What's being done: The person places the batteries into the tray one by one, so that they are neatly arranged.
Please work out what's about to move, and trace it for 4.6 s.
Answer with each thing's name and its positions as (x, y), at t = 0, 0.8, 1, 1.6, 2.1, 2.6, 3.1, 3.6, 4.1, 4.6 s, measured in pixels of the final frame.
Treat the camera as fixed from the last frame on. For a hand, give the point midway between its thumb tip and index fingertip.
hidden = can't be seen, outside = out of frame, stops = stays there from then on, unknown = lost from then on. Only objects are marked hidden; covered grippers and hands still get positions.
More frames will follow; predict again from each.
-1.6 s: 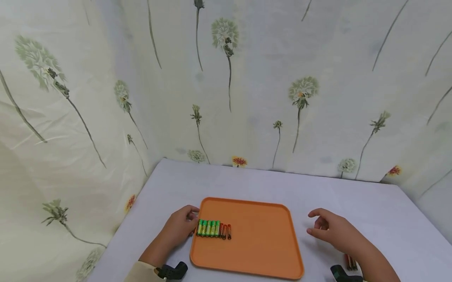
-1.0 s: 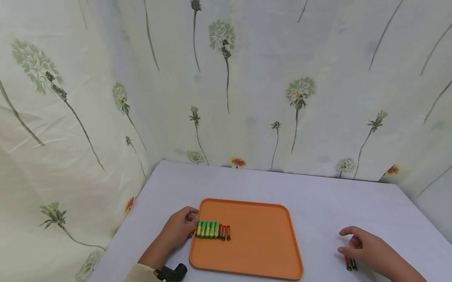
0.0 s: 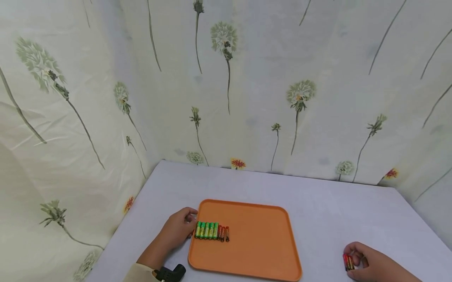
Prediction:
red and black battery: (346, 262) (346, 261) (346, 261) (347, 254) (338, 242) (322, 233) (296, 229) (275, 227) (257, 230) (246, 233)
right hand: (351, 259) (351, 260) (351, 259) (349, 253) (342, 242) (325, 232) (301, 229) (282, 226) (265, 228) (253, 231)

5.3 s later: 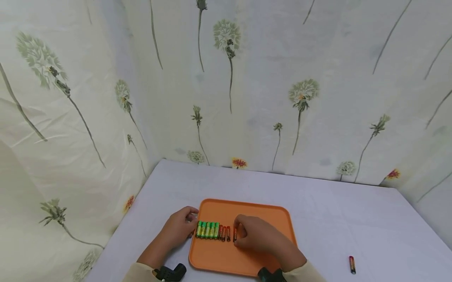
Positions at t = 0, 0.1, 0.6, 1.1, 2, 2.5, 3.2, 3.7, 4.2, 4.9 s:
right hand: (241, 233) (240, 233) (237, 233) (236, 233) (266, 220) (328, 228) (348, 254) stops

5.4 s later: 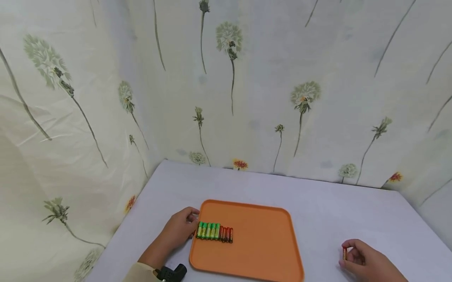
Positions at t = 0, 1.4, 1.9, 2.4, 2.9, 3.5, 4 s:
red and black battery: (345, 254) (292, 225) (273, 224) (253, 225) (238, 229) (234, 234) (234, 234)
right hand: (343, 250) (295, 225) (276, 222) (257, 225) (243, 229) (240, 234) (238, 235)

